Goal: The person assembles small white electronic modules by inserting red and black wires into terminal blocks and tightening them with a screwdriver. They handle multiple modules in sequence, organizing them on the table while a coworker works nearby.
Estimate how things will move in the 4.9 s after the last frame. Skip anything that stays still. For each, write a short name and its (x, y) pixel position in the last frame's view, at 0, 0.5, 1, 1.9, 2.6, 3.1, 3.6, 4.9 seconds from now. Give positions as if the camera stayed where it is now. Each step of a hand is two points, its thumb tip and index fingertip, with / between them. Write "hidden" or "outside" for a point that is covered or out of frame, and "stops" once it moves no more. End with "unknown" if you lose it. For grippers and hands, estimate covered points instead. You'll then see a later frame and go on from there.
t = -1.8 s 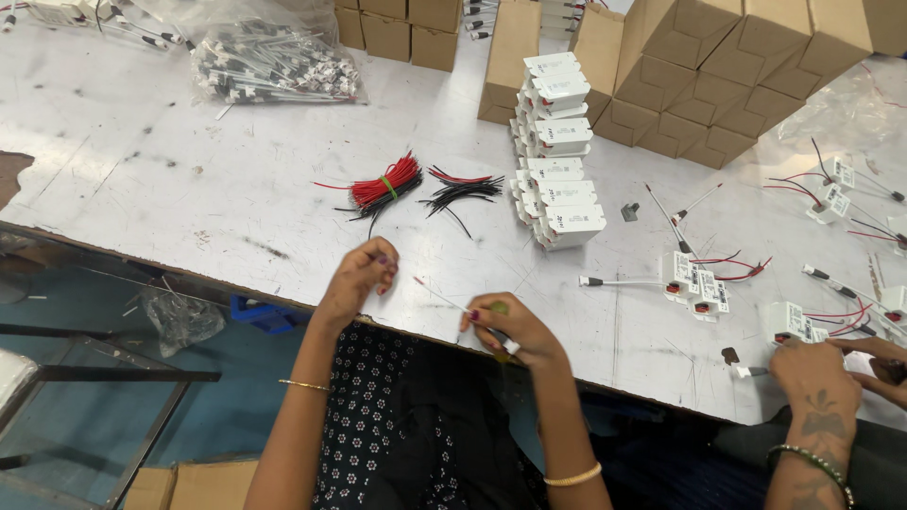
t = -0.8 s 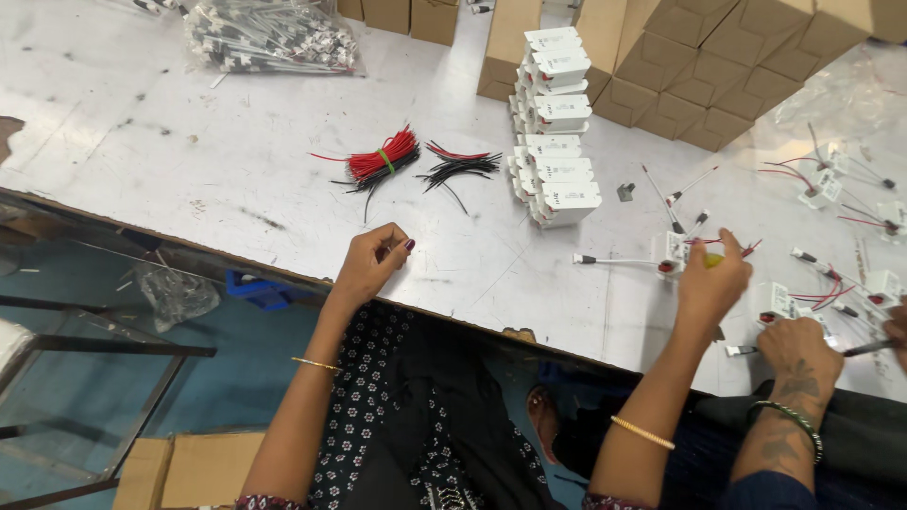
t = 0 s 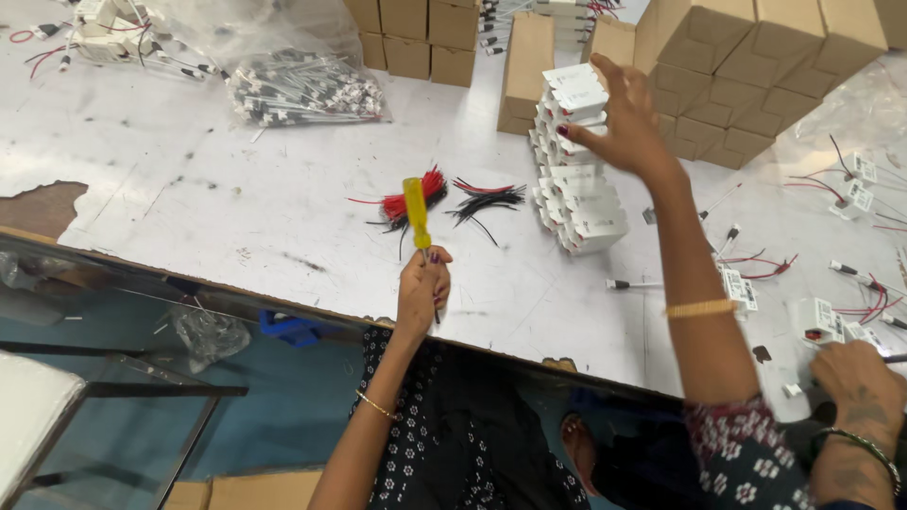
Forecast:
yellow-handled screwdriver: (421, 234) (426, 232) (431, 227) (439, 222) (431, 236) (410, 238) stops
white electronic module: hidden hidden (516, 255) (499, 257) (486, 264) (477, 258) (447, 269) (451, 282)
white electronic module: hidden hidden (529, 286) (530, 288) (529, 282) (495, 294) stops
left hand: (438, 257)/(451, 266) (438, 254)/(450, 261) (440, 250)/(453, 258) (444, 245)/(457, 250) (438, 260)/(451, 268) (422, 258)/(437, 263) (423, 265)/(434, 260) (424, 264)/(439, 266)
right hand: (556, 134)/(593, 57) (548, 93)/(554, 61) (547, 240)/(514, 241) (531, 256)/(508, 256) (530, 255)/(542, 272) (459, 271)/(492, 236) (463, 260)/(463, 275) (643, 268)/(611, 270)

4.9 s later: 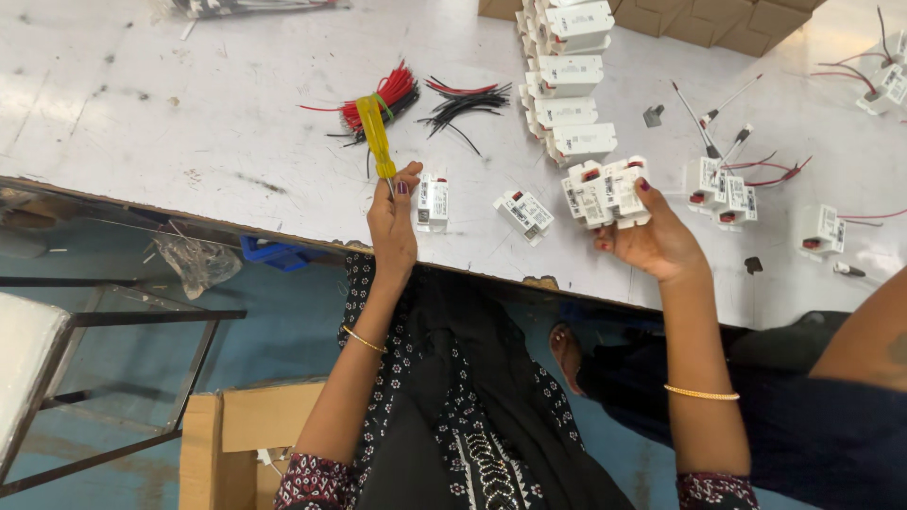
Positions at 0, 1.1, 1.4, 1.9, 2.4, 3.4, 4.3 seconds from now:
yellow-handled screwdriver: (380, 153) (350, 178) (391, 176) (411, 190) (509, 299) (500, 232) (536, 250)
white electronic module: (524, 214) (524, 214) (524, 214) (524, 214) (524, 214) (481, 195) (470, 232)
white electronic module: hidden (486, 163) (486, 163) (486, 163) (486, 163) (485, 166) (536, 231)
white electronic module: (585, 195) (521, 196) stops
white electronic module: (607, 193) (565, 201) stops
white electronic module: (628, 191) (611, 191) (638, 210) (598, 213) stops
left hand: (400, 182)/(418, 184) (377, 200)/(394, 195) (404, 212)/(414, 211) (418, 226)/(432, 230) (489, 335)/(492, 342) (449, 216)/(505, 168) (486, 258)/(484, 205)
right hand: (639, 178)/(604, 182) (613, 193)/(593, 209) (639, 224)/(600, 226) (534, 263)/(526, 244) (545, 262)/(536, 248) (480, 246)/(514, 196) (531, 273)/(522, 207)

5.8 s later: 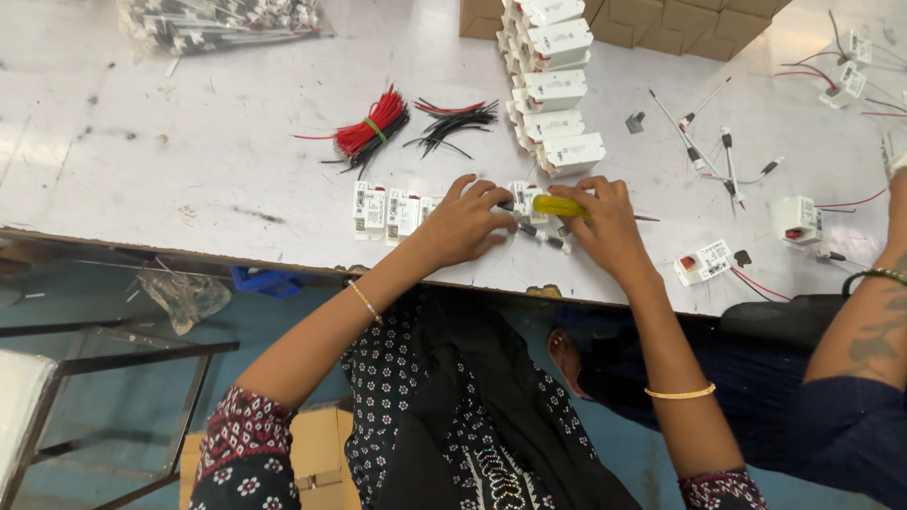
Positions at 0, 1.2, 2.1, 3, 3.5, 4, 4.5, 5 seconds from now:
yellow-handled screwdriver: (578, 210) (636, 228) (559, 215) (608, 226) (604, 230) (619, 221) (738, 241) (661, 216)
white electronic module: hidden (587, 222) (528, 224) stops
white electronic module: hidden (607, 219) (536, 212) (562, 232) stops
small bunch of black wires: hidden hidden hidden hidden (468, 116) (470, 83) (484, 169) (496, 265)
white cable with connector: (536, 231) (513, 155) (521, 192) stops
left hand: (503, 247)/(508, 232) (515, 203)/(508, 167) (427, 228)/(383, 182) (452, 147)/(459, 120) (455, 119)/(454, 119) (463, 86)/(453, 85) (486, 185)/(500, 201) (520, 282)/(515, 285)
right hand: (568, 220)/(554, 190) (621, 228)/(632, 208) (549, 220)/(554, 191) (600, 223)/(612, 219) (588, 223)/(600, 220) (609, 213)/(618, 214) (746, 217)/(734, 228) (735, 211)/(651, 236)

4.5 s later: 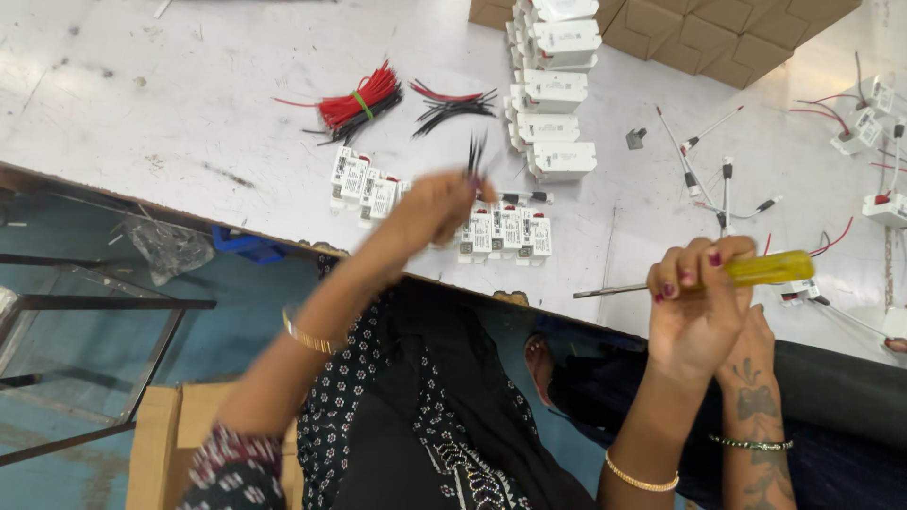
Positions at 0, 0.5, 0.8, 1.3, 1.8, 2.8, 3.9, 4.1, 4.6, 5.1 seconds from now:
yellow-handled screwdriver: (716, 276) (643, 239) (618, 243) (618, 271) (649, 259) (616, 259) (645, 242) (586, 211) (601, 253) (609, 249)
white electronic module: (534, 237) (534, 237) (534, 237) (534, 237) (534, 237) (534, 237) (543, 256) stops
small bunch of black wires: (473, 163) (474, 263) (471, 259) (466, 267) (496, 268) (499, 262) (456, 251) (441, 235) (475, 249) (473, 252)
left hand: (472, 180)/(486, 199) (496, 284)/(490, 286) (500, 282)/(494, 282) (493, 282)/(489, 280) (507, 280)/(505, 269) (514, 277)/(512, 267) (468, 251)/(476, 259) (449, 245)/(462, 247) (489, 262)/(484, 255) (493, 274)/(489, 271)
right hand: (728, 252)/(715, 262) (717, 245)/(631, 257) (673, 249)/(610, 261) (673, 280)/(608, 287) (714, 254)/(654, 261) (660, 250)/(620, 259) (711, 237)/(654, 243) (644, 202)/(601, 213) (647, 246)/(612, 259) (658, 232)/(620, 257)

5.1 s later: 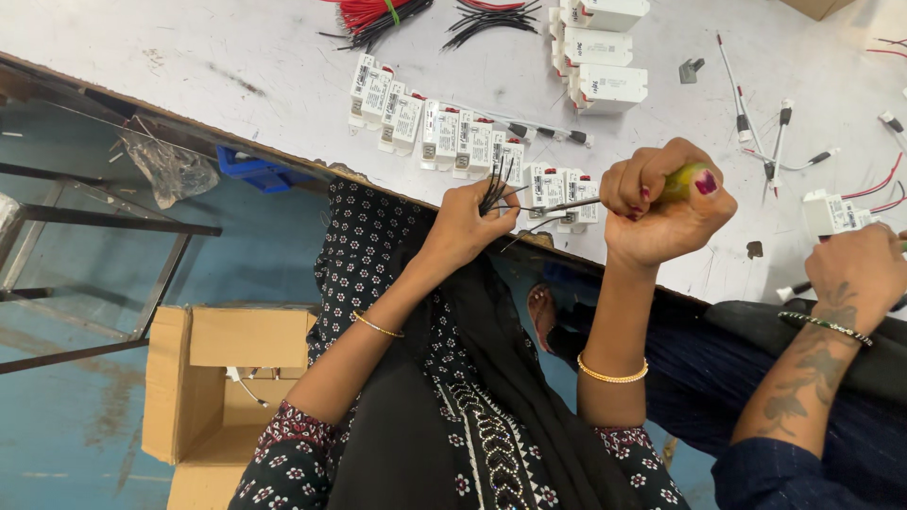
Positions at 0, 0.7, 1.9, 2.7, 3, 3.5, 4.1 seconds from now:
yellow-handled screwdriver: (649, 191) (635, 192) (579, 153) (602, 159) (600, 159) (590, 160) (594, 173)
small bunch of black wires: (495, 190) (507, 194) (464, 165) (479, 183) (480, 180) (490, 182) (468, 171)
left hand: (515, 214)/(510, 211) (520, 214)/(516, 207) (478, 178)/(472, 176) (495, 198)/(487, 193) (495, 196)/(486, 195) (499, 193)/(491, 184) (478, 173)/(482, 177)
right hand: (710, 175)/(659, 201) (696, 176)/(645, 197) (620, 134)/(586, 162) (658, 138)/(618, 168) (653, 136)/(612, 168) (638, 138)/(599, 168) (638, 158)/(602, 177)

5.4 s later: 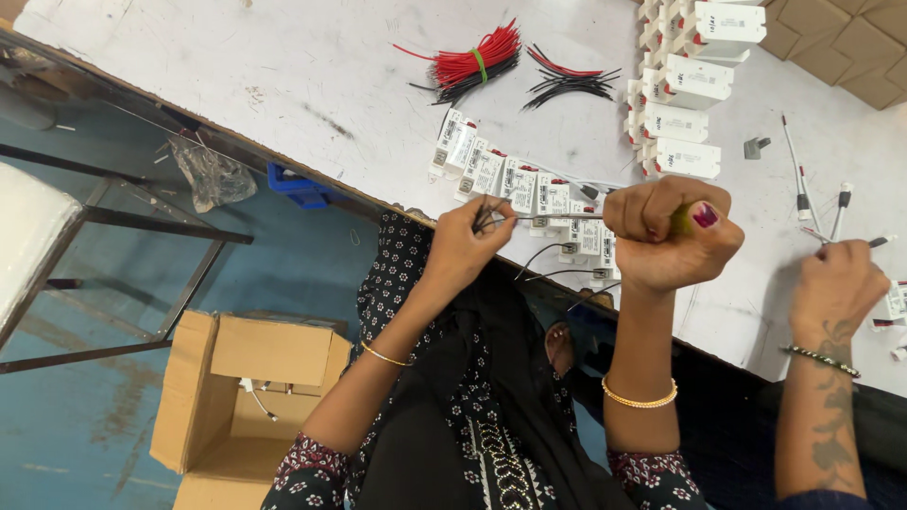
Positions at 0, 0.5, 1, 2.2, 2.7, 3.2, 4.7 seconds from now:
yellow-handled screwdriver: (652, 218) (644, 211) (640, 207) (608, 185) (613, 178) (611, 170) (594, 149)
small bunch of black wires: (488, 217) (497, 213) (513, 213) (463, 195) (468, 196) (484, 202) (449, 180)
left hand: (511, 221)/(507, 218) (517, 225)/(513, 220) (528, 222)/(524, 213) (488, 206)/(486, 203) (493, 208)/(491, 204) (502, 209)/(502, 201) (468, 181)/(470, 176)
right hand: (705, 213)/(668, 235) (697, 193)/(661, 226) (694, 187)/(655, 218) (651, 163)/(624, 197) (661, 148)/(630, 187) (674, 130)/(633, 169) (658, 108)/(611, 158)

